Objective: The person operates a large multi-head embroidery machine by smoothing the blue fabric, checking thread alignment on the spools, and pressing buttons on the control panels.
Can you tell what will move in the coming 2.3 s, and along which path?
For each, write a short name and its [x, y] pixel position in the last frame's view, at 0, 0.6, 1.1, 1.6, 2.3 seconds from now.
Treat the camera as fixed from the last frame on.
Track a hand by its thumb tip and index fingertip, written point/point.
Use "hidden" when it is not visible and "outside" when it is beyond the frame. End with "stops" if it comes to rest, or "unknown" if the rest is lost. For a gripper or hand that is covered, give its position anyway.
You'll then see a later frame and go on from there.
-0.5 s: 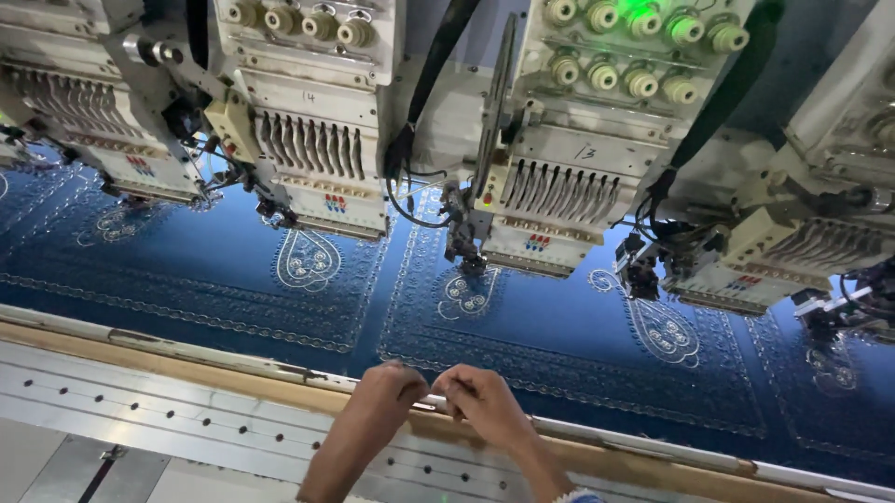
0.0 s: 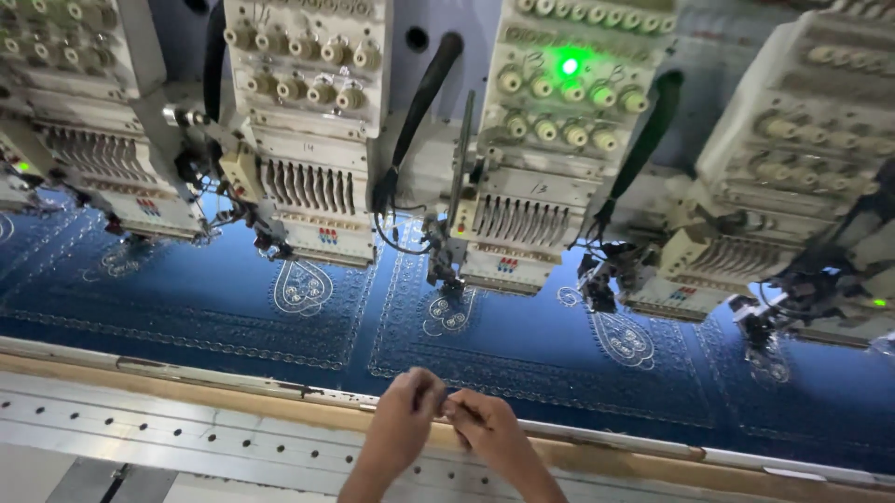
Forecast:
left hand: [437, 388]/[437, 395] [468, 370]/[477, 381] [512, 424]/[519, 424] outside outside
right hand: [445, 407]/[446, 425] [491, 396]/[486, 412] [541, 409]/[529, 428] outside outside

